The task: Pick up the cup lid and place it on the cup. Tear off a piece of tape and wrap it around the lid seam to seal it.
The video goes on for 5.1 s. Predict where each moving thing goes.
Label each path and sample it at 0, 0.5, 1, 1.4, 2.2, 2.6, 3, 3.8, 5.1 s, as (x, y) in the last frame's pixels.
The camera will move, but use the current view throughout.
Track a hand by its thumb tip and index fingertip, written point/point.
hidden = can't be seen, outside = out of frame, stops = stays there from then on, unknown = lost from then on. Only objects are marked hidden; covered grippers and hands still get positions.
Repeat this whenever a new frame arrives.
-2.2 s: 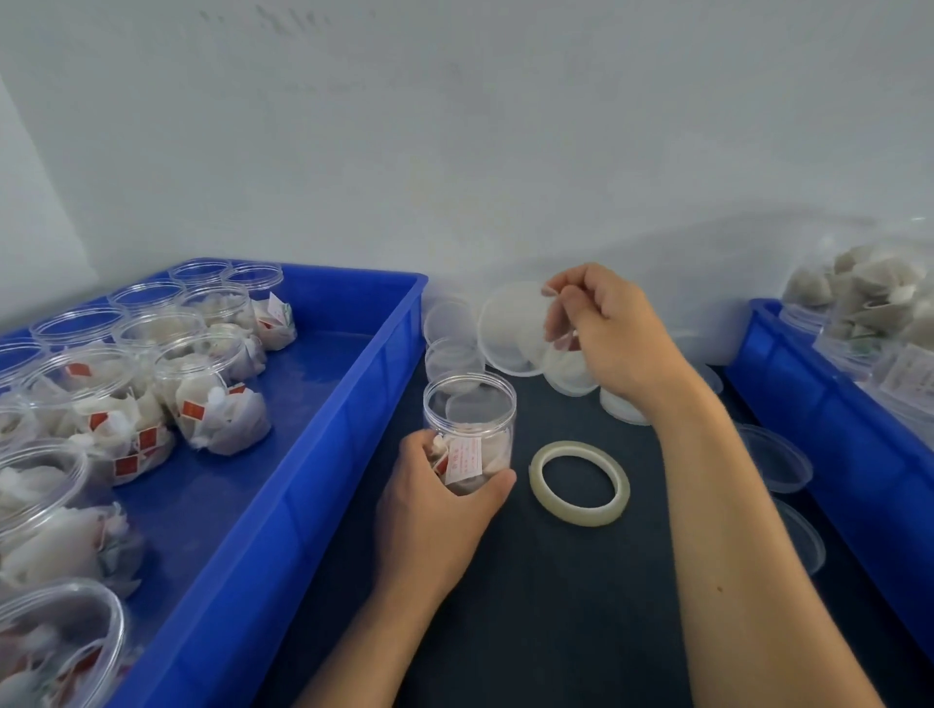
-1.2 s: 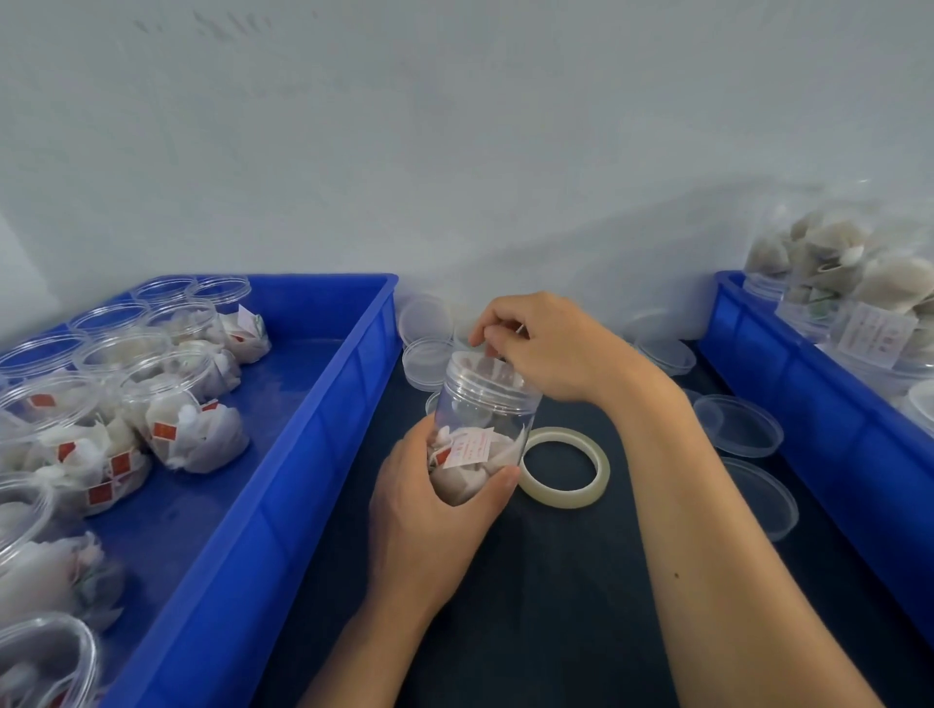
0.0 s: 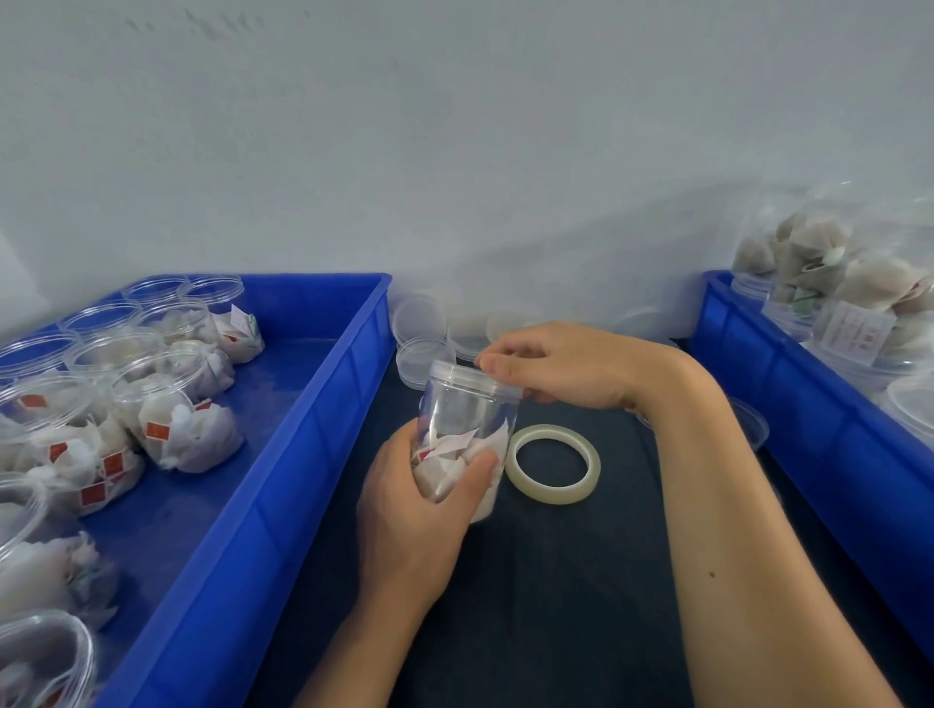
clear plastic cup with tea bags: (464, 444) (471, 445) (467, 438) (479, 444) (485, 442) (479, 442) (472, 442) (440, 431) (428, 453)
round translucent cup lid: (476, 380) (488, 385) (481, 386) (502, 395) (500, 390) (494, 390) (485, 387) (435, 388) (427, 398)
roll of clear yellowish tape: (552, 464) (552, 464) (552, 464) (552, 464) (552, 464) (552, 464) (552, 464) (551, 467) (445, 379)
left hand: (486, 458)/(442, 421) (495, 462)/(450, 426) (495, 462)/(444, 419) (514, 478)/(450, 408) (515, 485)/(465, 417) (511, 481)/(454, 420) (508, 483)/(438, 417) (476, 454)/(405, 420) (395, 396)/(392, 378)
right hand: (476, 359)/(473, 368) (509, 329)/(480, 337) (485, 338)/(503, 367) (460, 362)/(475, 365) (473, 400)/(478, 353) (464, 413)/(460, 347) (457, 422)/(455, 340) (521, 516)/(545, 485) (444, 416)/(449, 401)

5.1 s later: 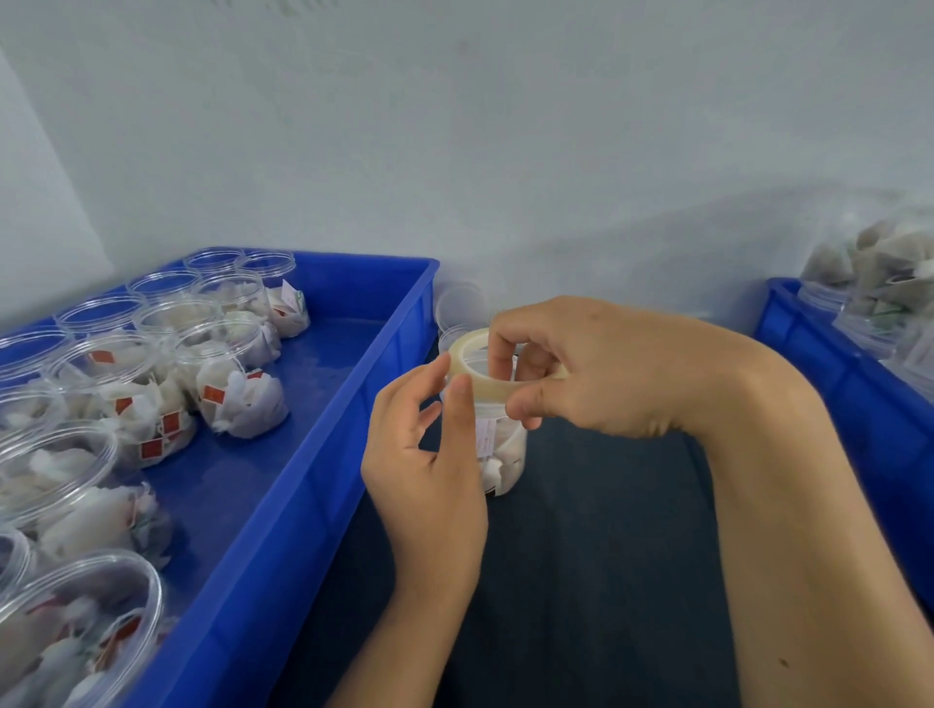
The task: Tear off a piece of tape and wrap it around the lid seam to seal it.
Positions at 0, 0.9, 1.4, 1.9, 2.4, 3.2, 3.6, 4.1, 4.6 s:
roll of clear yellowish tape: (505, 365) (526, 371) (535, 371) (542, 367) (550, 376) (590, 391) (579, 406) (578, 417) (575, 415)
left hand: (454, 377)/(450, 360) (437, 382)/(448, 357) (460, 377)/(468, 383) (456, 380)/(474, 393) (478, 386)/(486, 396) (498, 414)/(507, 430) (486, 419)/(493, 429) (480, 418)/(476, 422) (476, 414)/(474, 419)
right hand: (500, 403)/(507, 388) (517, 403)/(524, 391) (522, 403)/(530, 391) (531, 397)/(535, 386) (537, 398)/(544, 390) (556, 389)/(556, 373) (537, 400)/(503, 348) (543, 394)/(495, 351) (522, 399)/(496, 357)

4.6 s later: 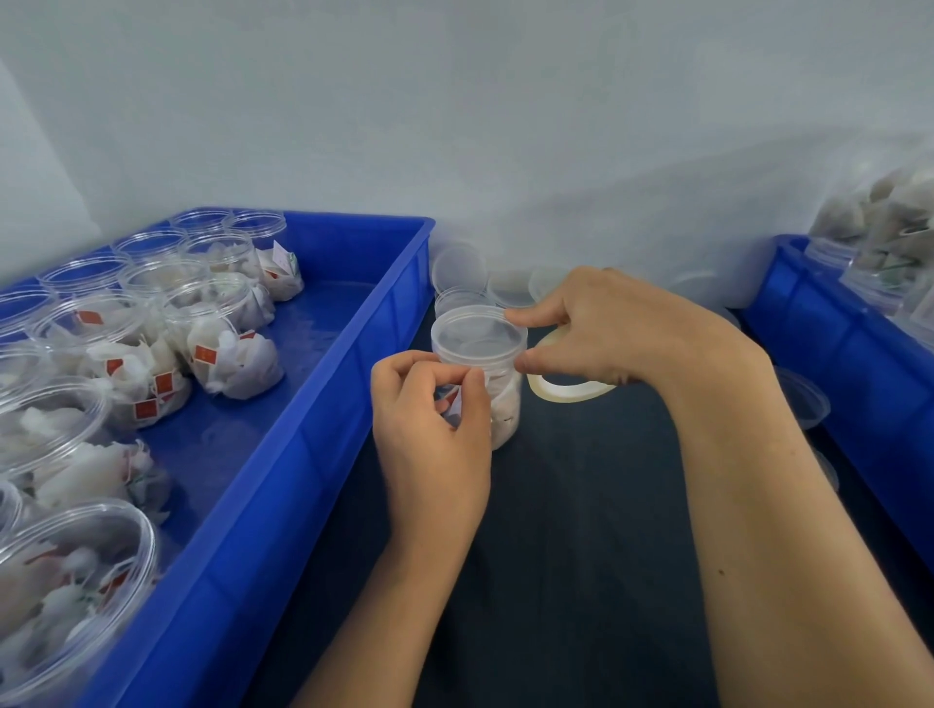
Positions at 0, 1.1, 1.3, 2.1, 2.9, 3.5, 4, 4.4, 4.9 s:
clear plastic cup with tea bags: (485, 385) (483, 386) (476, 399) (457, 403) (467, 401) (569, 408) (572, 414) (572, 430) (580, 443)
round translucent cup lid: (479, 336) (480, 335) (477, 336) (451, 335) (462, 335) (563, 343) (571, 352) (559, 356) (570, 367)
roll of clear yellowish tape: (572, 368) (568, 369) (567, 377) (537, 357) (591, 384) (637, 407) (631, 420) (627, 400) (634, 404)
left hand: (471, 370)/(469, 375) (474, 362)/(456, 338) (462, 355)/(449, 341) (433, 334)/(427, 359) (454, 334)/(452, 377) (584, 343)/(533, 350) (588, 369)/(539, 335) (558, 351)/(535, 369) (554, 351)/(541, 399)
right hand: (518, 355)/(492, 313) (521, 352)/(494, 317) (531, 335)/(496, 323) (505, 330)/(482, 313) (507, 347)/(503, 352) (627, 376)/(597, 328) (613, 410)/(593, 376) (617, 395)/(600, 357) (628, 392)/(595, 370)

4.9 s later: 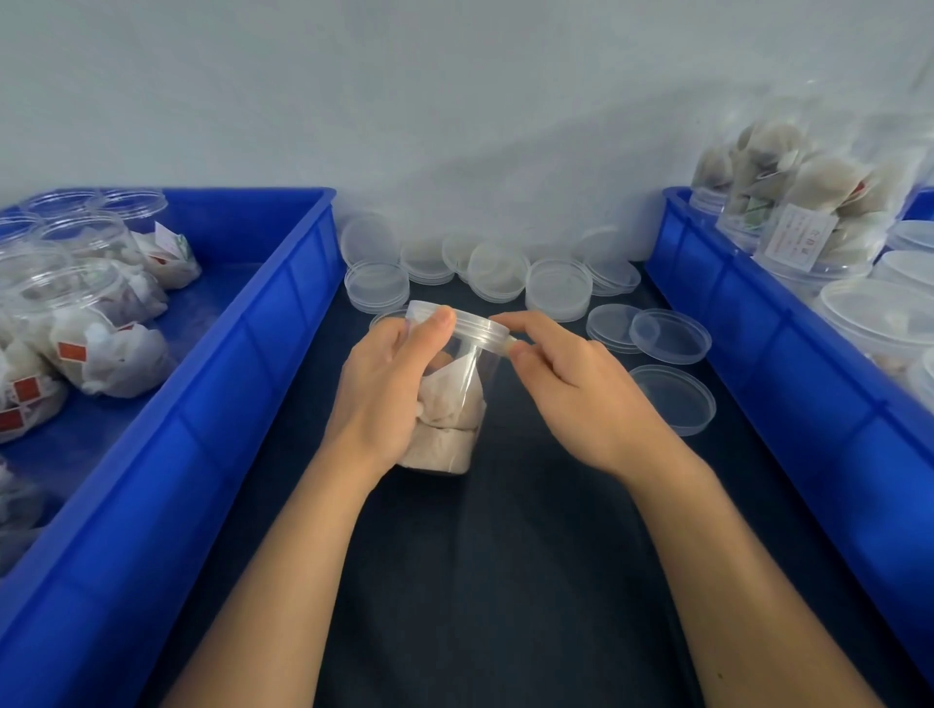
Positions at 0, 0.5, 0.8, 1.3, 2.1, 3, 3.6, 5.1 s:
left hand: (441, 309)/(442, 360) (434, 312)/(471, 346) (421, 305)/(415, 306) (494, 336)/(460, 316) (483, 343)/(448, 303) (477, 333)/(431, 316) (476, 338)/(454, 323) (460, 314)/(419, 286)
right hand: (522, 344)/(492, 326) (510, 342)/(481, 336) (508, 340)/(489, 325) (523, 351)/(492, 315) (519, 351)/(491, 322) (517, 350)/(494, 314) (529, 349)/(503, 314) (513, 348)/(500, 303)

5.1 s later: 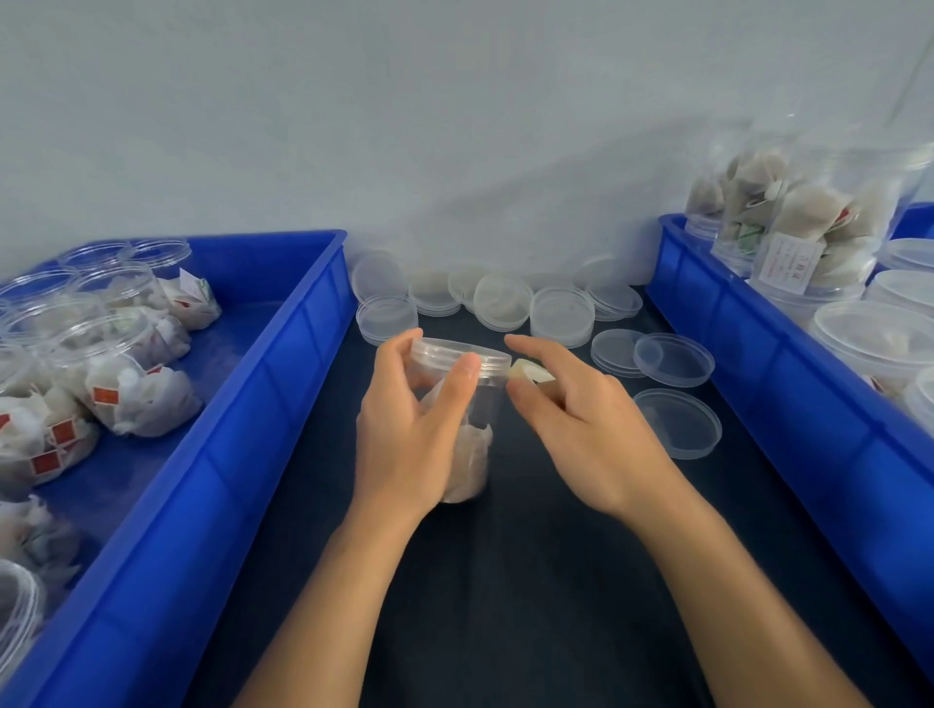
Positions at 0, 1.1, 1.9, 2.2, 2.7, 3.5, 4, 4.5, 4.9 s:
roll of clear yellowish tape: (539, 380) (547, 403) (548, 392) (548, 397) (539, 387) (555, 400) (550, 394) (546, 394) (551, 401)
left hand: (466, 352)/(426, 325) (479, 365)/(412, 307) (476, 367)/(445, 331) (470, 373)/(449, 331) (491, 368)/(438, 325) (475, 365)/(454, 334) (478, 358)/(436, 338) (465, 353)/(440, 337) (452, 353)/(445, 339)
right hand: (518, 381)/(504, 338) (509, 388)/(502, 361) (526, 374)/(508, 332) (518, 386)/(493, 354) (510, 375)/(492, 348) (519, 379)/(505, 345) (510, 377)/(499, 360) (530, 376)/(518, 346) (517, 380)/(504, 365)

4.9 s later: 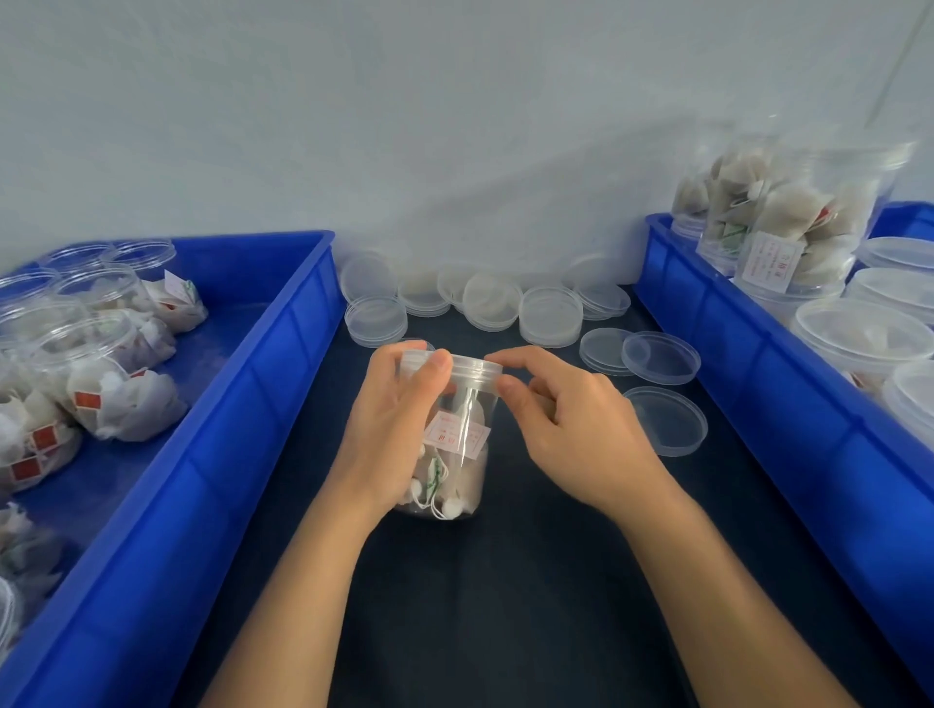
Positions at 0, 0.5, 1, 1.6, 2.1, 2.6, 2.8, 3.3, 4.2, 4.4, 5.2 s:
clear plastic cup with tea bags: (447, 436) (443, 421) (439, 429) (441, 437) (437, 432) (434, 434) (435, 432) (430, 435) (432, 447) (433, 455) (454, 448)
roll of clear yellowish tape: (539, 400) (526, 405) (534, 401) (534, 402) (517, 409) (523, 408) (515, 416) (521, 408) (525, 404) (548, 411) (535, 415)
left hand: (438, 353)/(432, 340) (488, 368)/(422, 336) (445, 359)/(426, 356) (479, 379)/(431, 339) (439, 360)/(422, 328) (475, 382)/(429, 335) (487, 386)/(418, 329) (486, 387)/(424, 338) (439, 373)/(450, 396) (424, 362)/(478, 397) (443, 367)/(465, 357)
right hand: (505, 379)/(491, 365) (498, 378)/(487, 372) (501, 376)/(490, 365) (495, 379)/(488, 369) (508, 390)/(482, 357) (500, 391)/(516, 390) (500, 398)/(501, 448) (502, 395)/(528, 435) (516, 384)/(563, 424) (552, 375)/(589, 424) (508, 415)/(561, 438)

